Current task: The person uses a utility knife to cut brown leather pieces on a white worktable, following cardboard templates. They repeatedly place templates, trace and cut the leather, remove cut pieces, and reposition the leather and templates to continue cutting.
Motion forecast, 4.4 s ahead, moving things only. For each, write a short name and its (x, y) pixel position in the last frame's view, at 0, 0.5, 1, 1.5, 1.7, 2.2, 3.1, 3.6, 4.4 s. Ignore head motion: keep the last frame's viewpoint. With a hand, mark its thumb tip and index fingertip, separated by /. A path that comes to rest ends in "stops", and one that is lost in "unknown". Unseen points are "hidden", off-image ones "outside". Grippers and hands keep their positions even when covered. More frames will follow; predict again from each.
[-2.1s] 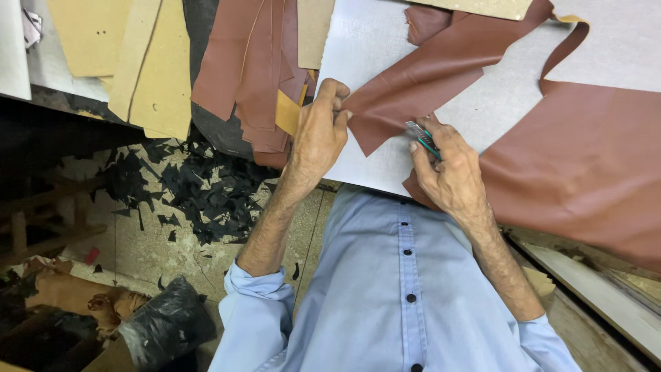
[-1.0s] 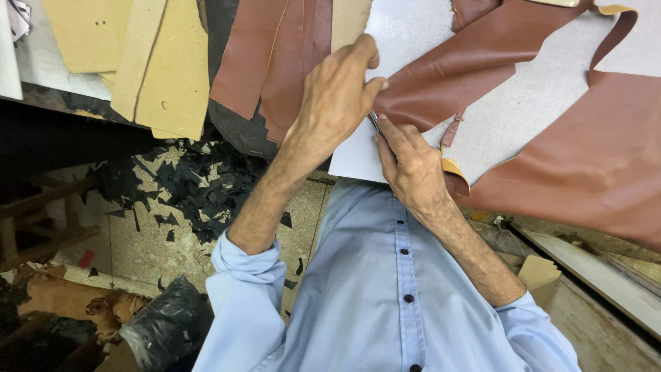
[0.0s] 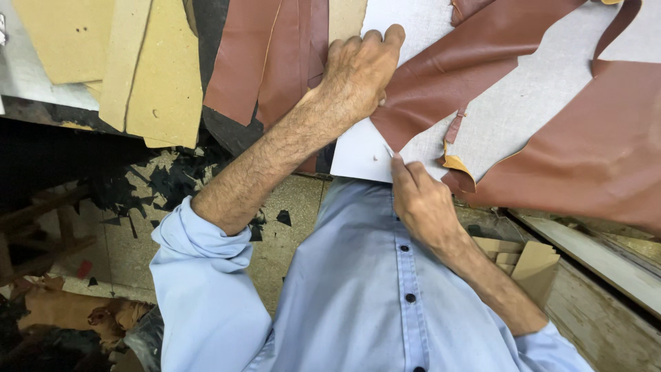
teal utility knife: (390, 152) (471, 189) (540, 52) (494, 92) (631, 88) outside (448, 111) outside outside
brown leather panel with a curved cutout: (456, 70) (471, 68) (386, 107) (380, 105) (327, 99) (384, 168) (358, 162) (450, 11) outside
large brown leather hide: (589, 160) (589, 160) outside (650, 155) (607, 159) outside stops
cardboard template with a curved cutout: outside outside outside outside outside outside (460, 136) outside outside
left hand: (378, 86)/(387, 42) (402, 116)/(392, 103) (338, 132)/(325, 123) (327, 102)/(322, 100) (283, 88)/(280, 89) (408, 171)/(395, 166) (353, 139)/(361, 119) outside (401, 28)/outside
right hand: (399, 180)/(394, 154) (452, 175)/(468, 156) (522, 48)/(560, 17) (488, 102)/(498, 87) (613, 70)/(615, 71) outside (418, 115)/(422, 95) (660, 128)/outside outside

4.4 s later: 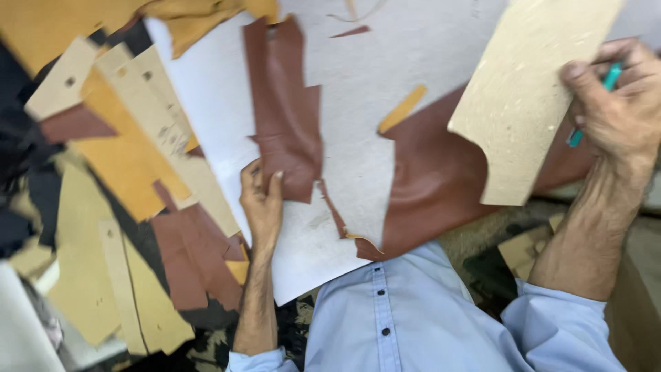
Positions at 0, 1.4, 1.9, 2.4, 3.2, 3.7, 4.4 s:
teal utility knife: (601, 95) (588, 152) (488, 75) outside (340, 205) (325, 166) (382, 129)
brown leather panel with a curved cutout: (284, 129) (271, 157) (282, 174) (305, 168) (294, 139) (281, 123) (264, 134)
tan leather panel with a curved cutout: hidden hidden hidden (363, 9) (336, 158) (327, 178) (326, 185)
left hand: (278, 175)/(264, 162) (283, 217)/(275, 201) (298, 215)/(296, 210) (325, 218)/(321, 204) (344, 214)/(332, 207) (340, 219)/(335, 208) (326, 226)/(327, 203)
right hand: (561, 71)/(569, 73) (573, 130)/(590, 119) unknown

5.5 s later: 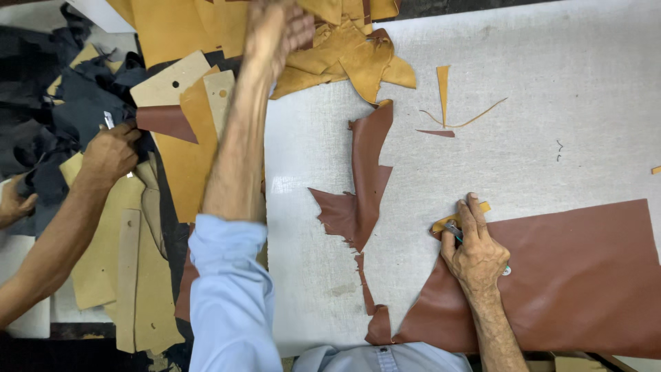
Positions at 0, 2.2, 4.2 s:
teal utility knife: (456, 232) hidden outside
large brown leather hide: (563, 279) (503, 221) (529, 238)
right hand: (452, 224)/(461, 202) (578, 204)/(605, 191) outside

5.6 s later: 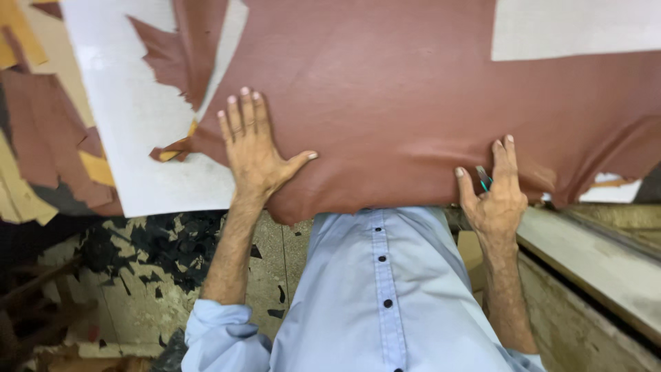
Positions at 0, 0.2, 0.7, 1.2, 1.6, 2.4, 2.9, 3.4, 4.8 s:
teal utility knife: (483, 181) (529, 175) (654, 163) outside (589, 57) (632, 120) (634, 107) (613, 115) hidden
large brown leather hide: (403, 103) (403, 103) (399, 115) (403, 105) (399, 112) (368, 114) (369, 116) (344, 95) (344, 95)
left hand: (314, 155)/(252, 96) (302, 159)/(242, 102) (443, 204)/(440, 127) (370, 151)/(345, 95) (229, 73)/(212, 86) (166, 34)/(158, 46) (301, 87)/(250, 44) (518, 219)/(541, 158) outside
right hand: (462, 171)/(501, 143) (505, 164)/(559, 142) (634, 153)/(654, 148) (650, 128)/outside (549, 66)/(574, 50) (608, 116)/(658, 100) (623, 101)/(623, 106) (604, 117)/(624, 99) unknown

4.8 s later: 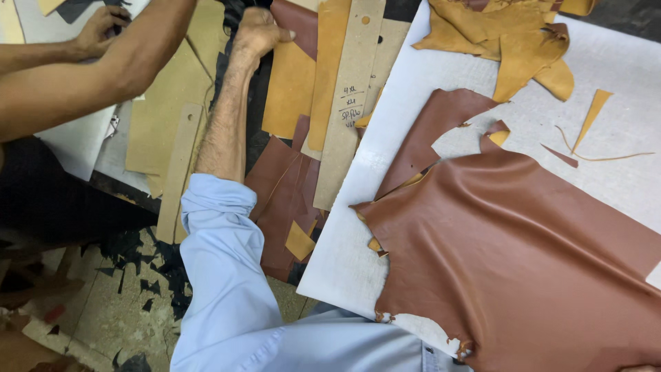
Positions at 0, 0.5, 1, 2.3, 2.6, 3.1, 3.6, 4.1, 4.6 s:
teal utility knife: hidden hidden (641, 366) outside outside outside outside outside outside
wide notched cardboard template: (302, 4) (366, 35) (441, 70) (639, 344) (629, 335) (606, 304) outside (623, 342) (649, 348)
wide tan leather panel: (289, 88) (304, 119) (321, 154) (422, 217) stops
wide brown leather panel: (299, 26) (339, 53) (383, 83) (443, 152) stops

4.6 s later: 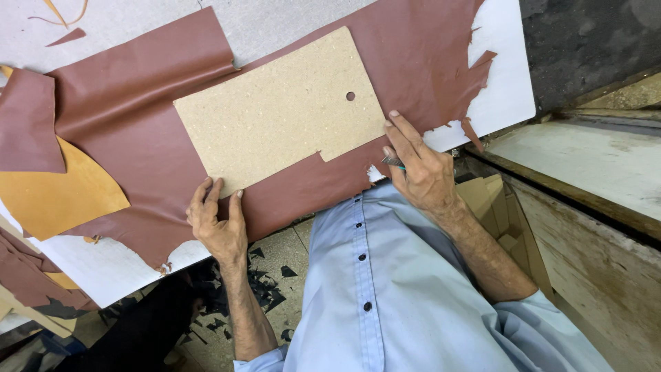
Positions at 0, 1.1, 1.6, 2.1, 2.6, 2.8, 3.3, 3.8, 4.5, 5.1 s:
teal utility knife: (393, 162) (403, 155) (389, 163) (410, 176) (377, 195) (383, 202) (459, 103) (486, 80) stops
large brown leather hide: (253, 139) (253, 139) (253, 139) (253, 139) (260, 125) (259, 127) (219, 145) stops
wide notched cardboard template: (281, 114) (291, 104) (284, 108) (285, 105) (285, 105) (285, 105) (295, 94) (302, 92) (229, 99) (284, 101)
left hand: (240, 194)/(221, 182) (262, 182)/(247, 171) (245, 190)/(231, 179) (236, 182)/(217, 165) (202, 18)/(194, 21) (196, 29)/(184, 32) (313, 163)/(283, 105) (301, 154)/(282, 118) (243, 173)/(233, 131) (276, 155)/(259, 119)
right hand: (386, 150)/(388, 124) (405, 140)/(406, 115) (387, 152)/(389, 122) (411, 157)/(421, 130) (387, 173)/(387, 147) (387, 179)/(390, 153) (455, 98)/(478, 66) (436, 110)/(442, 84) (364, 99)/(401, 29) (375, 176)/(416, 117)

